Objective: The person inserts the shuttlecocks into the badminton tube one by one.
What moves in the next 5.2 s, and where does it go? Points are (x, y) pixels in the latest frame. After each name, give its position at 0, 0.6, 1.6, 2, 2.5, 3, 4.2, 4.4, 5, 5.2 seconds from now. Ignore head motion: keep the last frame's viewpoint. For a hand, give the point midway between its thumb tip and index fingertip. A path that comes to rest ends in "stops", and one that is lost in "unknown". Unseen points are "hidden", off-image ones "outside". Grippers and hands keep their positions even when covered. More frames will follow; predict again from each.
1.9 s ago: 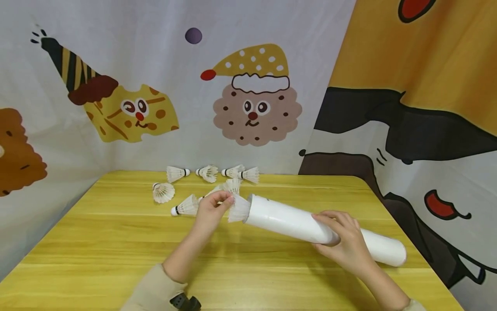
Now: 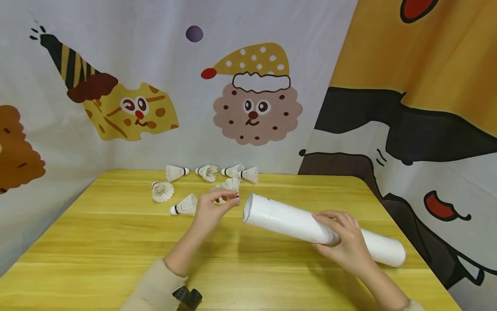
white feather shuttlecock: (185, 206) (185, 206) (188, 206) (189, 207) (184, 210) (189, 207) (212, 192) (220, 194) (239, 199) (242, 199)
left hand: (239, 198) (205, 185) (191, 197) (193, 200) (188, 201) (189, 196) (201, 185) (207, 186) (225, 191) (229, 195)

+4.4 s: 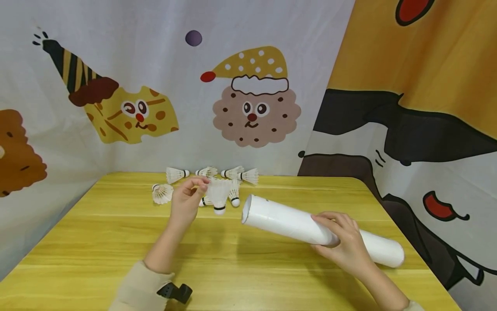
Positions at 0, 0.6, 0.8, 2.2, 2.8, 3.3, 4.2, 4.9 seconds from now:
white feather shuttlecock: (219, 195) (238, 199) (241, 199) hidden hidden hidden hidden hidden
left hand: (207, 187) (224, 193) (229, 196) (248, 219) (247, 219) (234, 205) (173, 180) (154, 188)

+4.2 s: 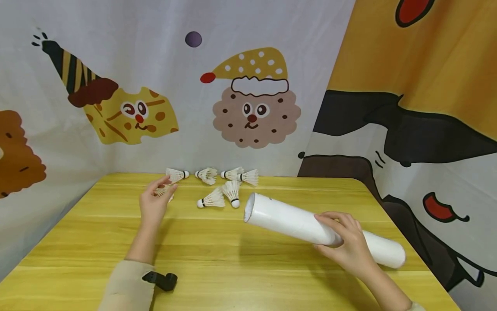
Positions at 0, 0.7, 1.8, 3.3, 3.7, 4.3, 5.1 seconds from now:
white feather shuttlecock: (163, 193) (163, 193) (160, 198) (213, 189) (224, 199) (237, 209) (241, 219)
left hand: (173, 181) (153, 189) (148, 196) (200, 183) (214, 190) (232, 200) (244, 209)

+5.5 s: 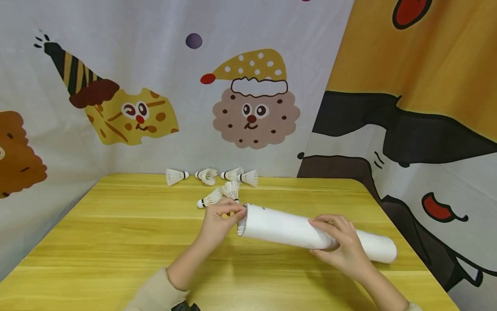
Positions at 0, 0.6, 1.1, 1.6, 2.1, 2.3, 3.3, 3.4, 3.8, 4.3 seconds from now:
white feather shuttlecock: (177, 176) (177, 176) (177, 176) (177, 176) (177, 176) (177, 176) (179, 177) (179, 178) (181, 179) (205, 184)
left hand: (247, 213) (245, 208) (217, 189) (185, 181) (171, 179) (169, 179) (170, 180) (170, 180) (172, 180) (194, 189)

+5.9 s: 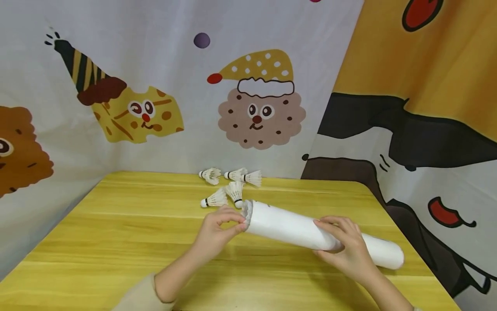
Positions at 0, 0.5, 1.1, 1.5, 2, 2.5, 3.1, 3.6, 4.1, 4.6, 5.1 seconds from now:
left hand: (248, 227) (254, 224) (256, 223) (237, 199) (216, 183) (211, 175) (211, 173) (208, 176) (202, 175) (198, 173) (200, 171)

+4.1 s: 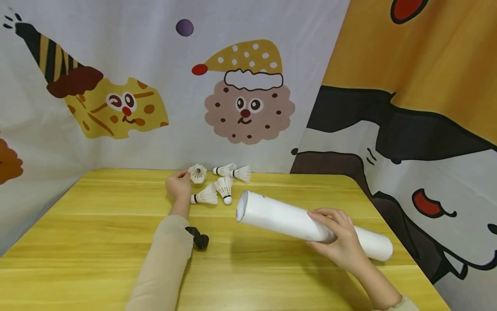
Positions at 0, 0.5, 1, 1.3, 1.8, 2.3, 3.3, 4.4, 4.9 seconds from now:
white feather shuttlecock: (197, 174) (194, 172) (197, 170) (203, 172) (216, 190) (227, 205) (237, 220) hidden hidden
left hand: (189, 172) (184, 170) (186, 168) (191, 169) (204, 184) (218, 195) (244, 208) (235, 193) (215, 181)

